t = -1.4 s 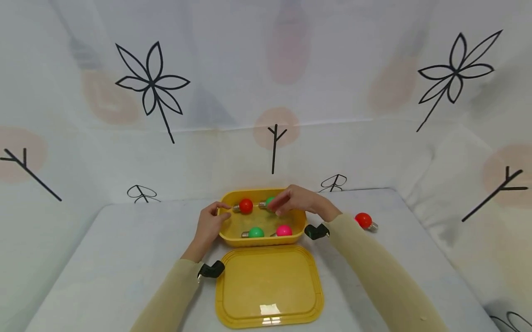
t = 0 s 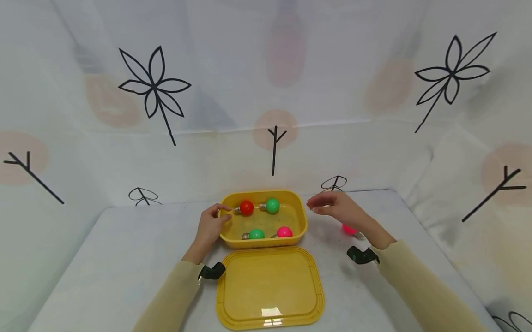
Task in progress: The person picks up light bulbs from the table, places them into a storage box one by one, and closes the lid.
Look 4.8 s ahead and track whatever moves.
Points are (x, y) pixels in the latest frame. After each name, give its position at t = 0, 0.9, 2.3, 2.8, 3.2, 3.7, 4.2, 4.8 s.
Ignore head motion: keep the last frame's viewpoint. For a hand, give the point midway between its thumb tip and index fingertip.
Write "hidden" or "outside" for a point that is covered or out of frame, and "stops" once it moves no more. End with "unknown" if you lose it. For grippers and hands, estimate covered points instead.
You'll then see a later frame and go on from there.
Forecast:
right hand: (319, 208) (350, 211) (363, 223) (358, 230) stops

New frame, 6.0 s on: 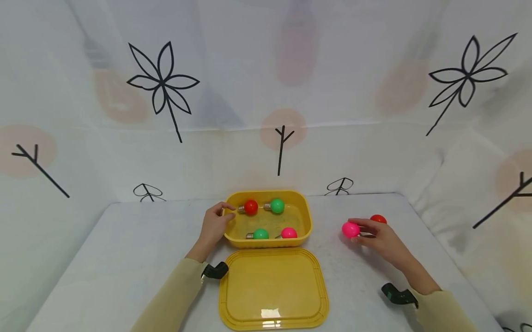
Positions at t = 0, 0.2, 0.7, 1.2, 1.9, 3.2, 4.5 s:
pink light bulb: (352, 230) (349, 228) (337, 226) (328, 216) (316, 211) (293, 207) (271, 211)
right hand: (359, 230) (355, 229) (344, 225) (336, 217) (323, 211) (301, 206) (278, 209)

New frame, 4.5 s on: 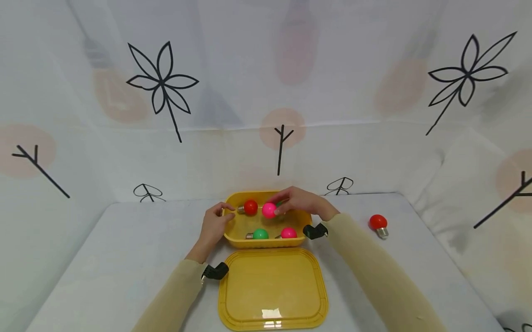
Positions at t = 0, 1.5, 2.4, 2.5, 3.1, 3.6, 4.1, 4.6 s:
pink light bulb: (271, 211) (274, 225) stops
right hand: (278, 209) (282, 220) (281, 218) (282, 218) (280, 215) (279, 211) (287, 203) (314, 194)

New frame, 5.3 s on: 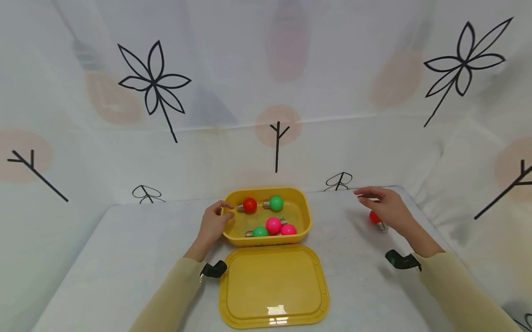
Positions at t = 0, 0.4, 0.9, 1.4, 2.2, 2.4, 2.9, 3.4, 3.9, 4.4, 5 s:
red light bulb: (377, 219) (377, 219) (377, 219) (377, 218) (376, 218) (376, 218) (375, 215) (373, 214) (365, 211) (355, 211) (339, 207)
right hand: (365, 197) (384, 202) (394, 213) (389, 218) (389, 221) (390, 221) (390, 218) (388, 217) (380, 214) (369, 213) (353, 209)

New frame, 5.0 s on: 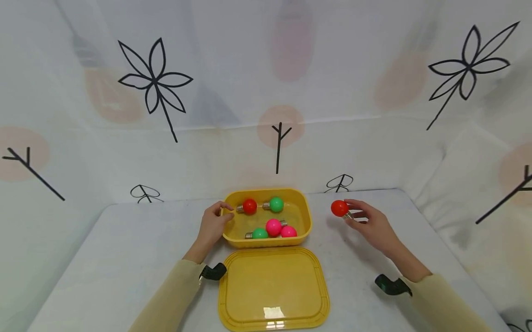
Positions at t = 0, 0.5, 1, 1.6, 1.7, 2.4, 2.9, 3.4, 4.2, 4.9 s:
red light bulb: (341, 209) (328, 204) (311, 200) (294, 199) (292, 199) (277, 201) (266, 207) (261, 209) (255, 212) (251, 215)
right hand: (354, 211) (340, 205) (322, 202) (306, 199) (303, 200) (289, 201) (278, 206) (271, 208) (266, 210) (263, 212)

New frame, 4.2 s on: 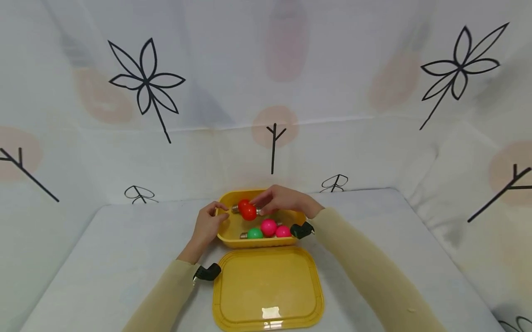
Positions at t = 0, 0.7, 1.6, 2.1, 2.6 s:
red light bulb: (250, 212) (246, 215) (247, 224) stops

